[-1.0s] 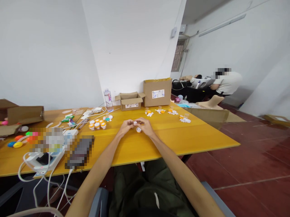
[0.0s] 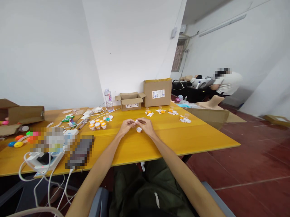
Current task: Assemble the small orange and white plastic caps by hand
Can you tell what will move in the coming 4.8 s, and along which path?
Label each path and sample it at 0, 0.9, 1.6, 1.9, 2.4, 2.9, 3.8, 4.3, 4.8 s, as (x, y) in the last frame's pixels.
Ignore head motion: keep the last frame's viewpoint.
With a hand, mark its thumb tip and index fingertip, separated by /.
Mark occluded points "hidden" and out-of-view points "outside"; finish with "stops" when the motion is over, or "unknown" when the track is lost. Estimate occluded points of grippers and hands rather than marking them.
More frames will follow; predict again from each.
left hand: (138, 124)/(136, 124) (138, 124)/(136, 125) (137, 124)/(137, 125) (137, 124)/(136, 125) (137, 123)/(136, 126) (136, 123)/(136, 124) (142, 134)/(140, 125) (139, 130)/(138, 127) (139, 130)/(137, 128)
right hand: (135, 122)/(135, 122) (135, 122)/(135, 122) (135, 123)/(135, 123) (135, 122)/(135, 123) (135, 122)/(135, 123) (134, 122)/(135, 123) (140, 118)/(140, 118) (136, 123)/(136, 123) (135, 125)/(134, 126)

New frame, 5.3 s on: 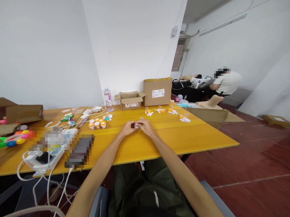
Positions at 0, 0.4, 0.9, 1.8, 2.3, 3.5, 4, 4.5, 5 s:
left hand: (139, 129)/(137, 128) (139, 129)/(137, 128) (139, 129)/(137, 128) (139, 129)/(137, 126) (139, 130)/(137, 125) (139, 130)/(137, 126) (139, 130)/(137, 126) (139, 130)/(137, 126) (137, 125)/(136, 120)

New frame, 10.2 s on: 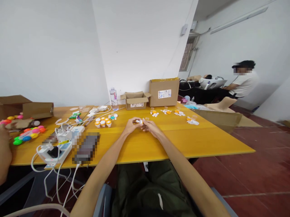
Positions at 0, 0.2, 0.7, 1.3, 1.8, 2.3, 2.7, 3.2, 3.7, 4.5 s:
small clear plastic cup: hidden hidden hidden hidden hidden (147, 120) (143, 121) (142, 122) stops
right hand: (140, 119)/(140, 124) (139, 122)/(140, 124) (140, 119)/(140, 126) (140, 119)/(140, 127) (144, 123)/(142, 115) (145, 119)/(144, 118) (141, 121)/(140, 120) (140, 123)/(139, 120) (140, 124)/(140, 121) (140, 122)/(140, 123)

